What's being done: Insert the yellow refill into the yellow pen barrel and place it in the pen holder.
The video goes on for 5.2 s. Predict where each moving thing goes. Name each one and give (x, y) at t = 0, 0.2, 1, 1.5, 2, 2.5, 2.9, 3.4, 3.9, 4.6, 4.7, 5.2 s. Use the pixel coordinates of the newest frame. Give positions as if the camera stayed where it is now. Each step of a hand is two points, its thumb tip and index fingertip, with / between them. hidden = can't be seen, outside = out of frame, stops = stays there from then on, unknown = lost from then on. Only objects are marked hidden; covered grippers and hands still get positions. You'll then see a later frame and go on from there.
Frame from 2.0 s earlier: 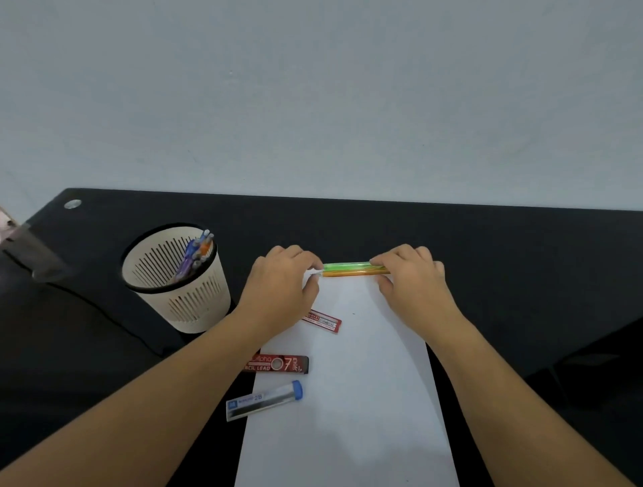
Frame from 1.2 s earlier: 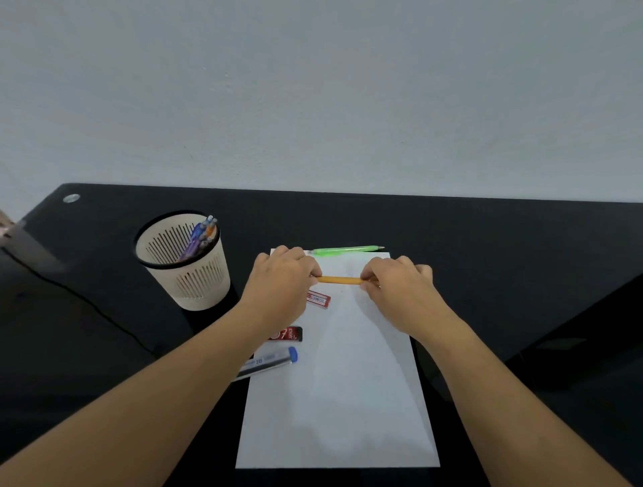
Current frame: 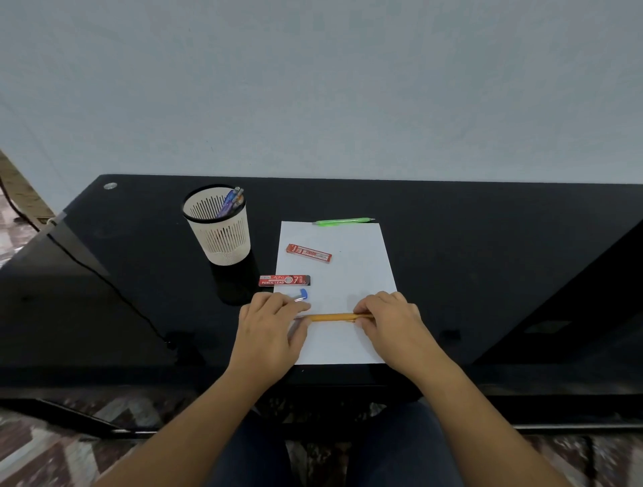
yellow mechanical pencil: (330, 317) (325, 313) (326, 312) (320, 309) (317, 309) (313, 307) (314, 307) (314, 307) (315, 308) (312, 306) (312, 306) (319, 312)
small gray pencil eraser plug: hidden hidden hidden hidden hidden (349, 303) (350, 304) (351, 305) (353, 306) (355, 310) (354, 313) (360, 316)
left hand: (306, 319)/(304, 307) (303, 316)/(302, 310) (313, 318)/(310, 305) (305, 313)/(303, 304) (302, 311)/(303, 301) (297, 311)/(298, 299) (297, 312)/(299, 299) (298, 312)/(299, 299) (298, 313)/(300, 299) (295, 311)/(296, 299) (296, 311)/(296, 299) (304, 316)/(306, 304)
right hand: (356, 312)/(351, 309) (353, 311)/(348, 307) (344, 309)/(344, 299) (358, 312)/(358, 298) (356, 307)/(355, 299) (367, 309)/(363, 303) (368, 312)/(363, 304) (364, 311)/(357, 300) (357, 312)/(356, 304) (360, 315)/(362, 312) (359, 318)/(360, 317) (351, 318)/(352, 297)

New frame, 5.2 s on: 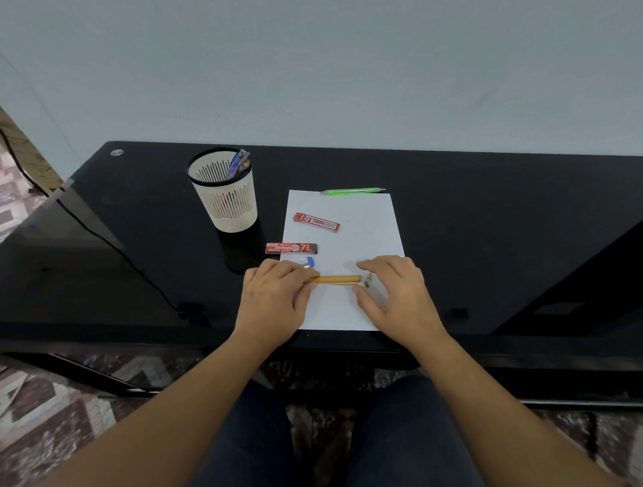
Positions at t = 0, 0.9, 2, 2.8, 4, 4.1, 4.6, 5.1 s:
yellow mechanical pencil: (325, 279) (328, 294) stops
clear lead case with blue cap: (303, 262) (291, 265) (330, 279) (331, 278) (325, 272) (325, 271) (330, 276) (333, 280)
left hand: (310, 282)/(312, 272) (283, 274)/(278, 259) (317, 281)/(319, 271) (315, 280)/(315, 268) (308, 278)/(307, 264) (311, 280)/(307, 265) (320, 284)/(317, 269) (319, 284)/(318, 270)
right hand: (357, 286)/(360, 265) (354, 298)/(354, 288) (350, 291)/(352, 269) (360, 283)/(357, 269) (360, 282)/(359, 267) (355, 285)/(357, 263) (357, 282)/(358, 259) (364, 277)/(364, 268)

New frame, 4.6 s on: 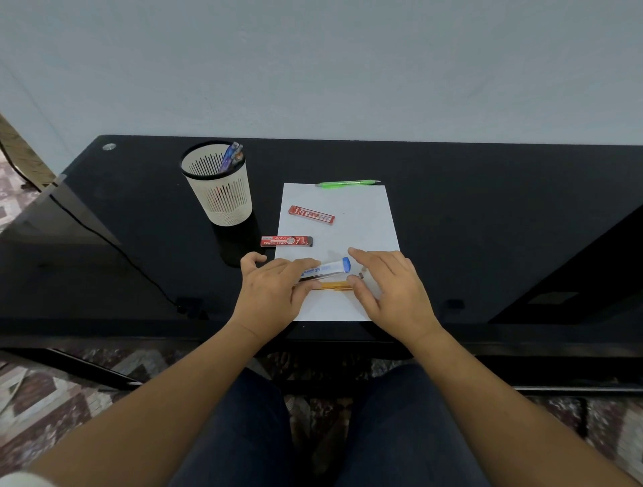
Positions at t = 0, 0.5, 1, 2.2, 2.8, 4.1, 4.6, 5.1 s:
clear lead case with blue cap: (325, 268) (328, 272) (326, 271) (329, 273) (324, 268) (296, 254) (304, 255) (312, 263)
thin pencil lead refill: hidden hidden hidden hidden hidden (353, 253) (342, 246) (320, 233)
left hand: (314, 277)/(311, 261) (314, 277)/(313, 263) (301, 271)/(311, 255) (297, 269)/(314, 252) (298, 267)/(310, 253) (294, 266)/(285, 251) (305, 263)/(294, 252) (300, 267)/(299, 255)
right hand: (351, 274)/(352, 251) (358, 269)/(358, 260) (348, 284)/(351, 277) (346, 286)/(351, 275) (349, 285)/(353, 270) (380, 260)/(373, 257) (365, 253)/(362, 251) (347, 236)/(347, 234)

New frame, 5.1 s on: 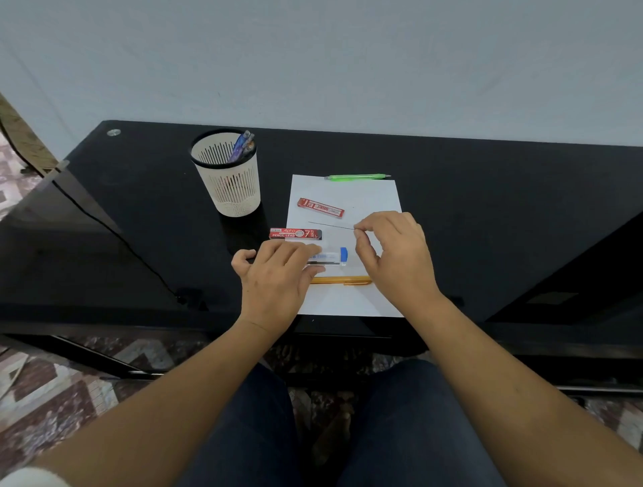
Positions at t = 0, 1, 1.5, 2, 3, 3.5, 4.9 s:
yellow mechanical pencil: (328, 280) (328, 280) (328, 280) (332, 282) (330, 265) (326, 257) (326, 259)
thin pencil lead refill: (333, 226) (339, 243) (348, 258) (345, 267) (373, 259) stops
left hand: (311, 261)/(309, 248) (303, 257)/(303, 244) (310, 256)/(309, 246) (322, 262)/(320, 262) (319, 264)/(314, 260) (312, 258)/(308, 254) (313, 259)/(310, 255)
right hand: (361, 230)/(360, 228) (359, 246)/(359, 242) (372, 259)/(369, 257) (355, 271)/(355, 259) (387, 263)/(385, 256) (392, 260)/(390, 256) (390, 267)/(389, 257)

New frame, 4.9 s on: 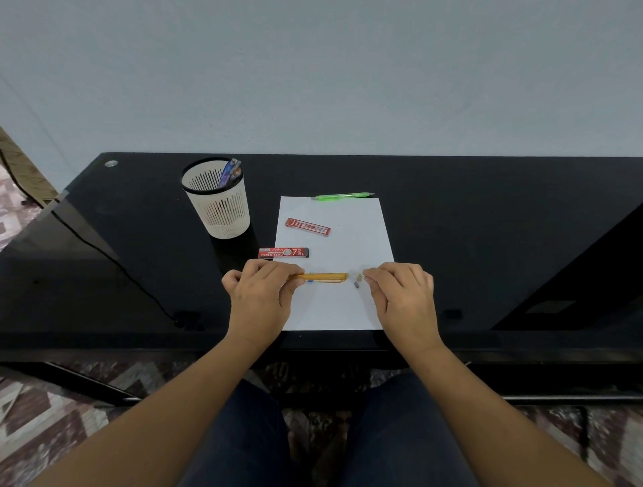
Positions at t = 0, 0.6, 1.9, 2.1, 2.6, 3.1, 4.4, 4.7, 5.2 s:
thin pencil lead refill: (358, 275) (364, 262) hidden hidden hidden hidden hidden hidden hidden
small gray pencil eraser plug: (357, 285) hidden hidden hidden (345, 270) (346, 273) (345, 272) (343, 266) (342, 264)
left hand: (299, 276)/(297, 272) (302, 275)/(299, 273) (287, 270)/(289, 266) stops
right hand: (374, 281)/(372, 271) (359, 281)/(383, 246) (360, 284)/(366, 286) (363, 281)/(368, 282) (351, 270)/(354, 265) (351, 273)/(354, 268) (348, 269)/(349, 269) (360, 282)/(362, 264) (362, 272)/(355, 271)

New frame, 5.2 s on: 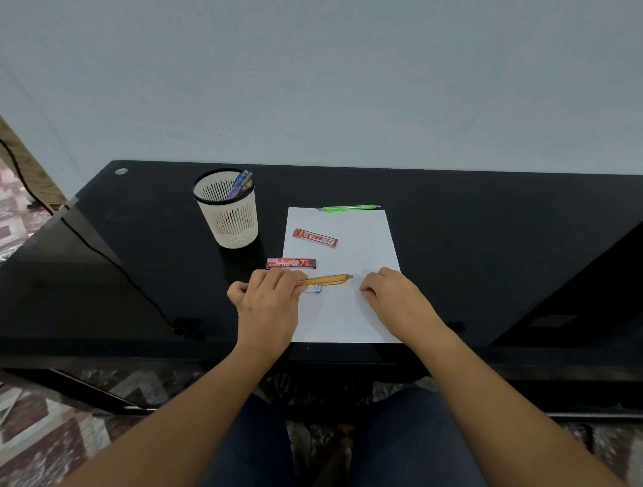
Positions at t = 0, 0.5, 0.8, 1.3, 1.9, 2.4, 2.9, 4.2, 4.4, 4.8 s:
yellow mechanical pencil: (315, 280) (317, 282) (317, 282) (317, 283) (321, 286) (326, 291) (334, 284) (363, 248) stops
small translucent pencil end cap: hidden (375, 290) (369, 286) (358, 279) (356, 286) (357, 292) (374, 280) (376, 203) stops
left hand: (298, 284)/(299, 278) (300, 283)/(299, 278) (301, 284)/(300, 278) (300, 286)/(301, 280) (302, 285)/(305, 282) (304, 288)/(308, 283) (310, 289)/(306, 282) (286, 287)/(282, 277) stops
right hand: (370, 284)/(362, 283) (385, 291)/(374, 283) (395, 293)/(381, 287) (361, 279)/(355, 270) (357, 283)/(353, 269) (360, 290)/(357, 277) (357, 283)/(353, 273) (364, 213)/(374, 196) stops

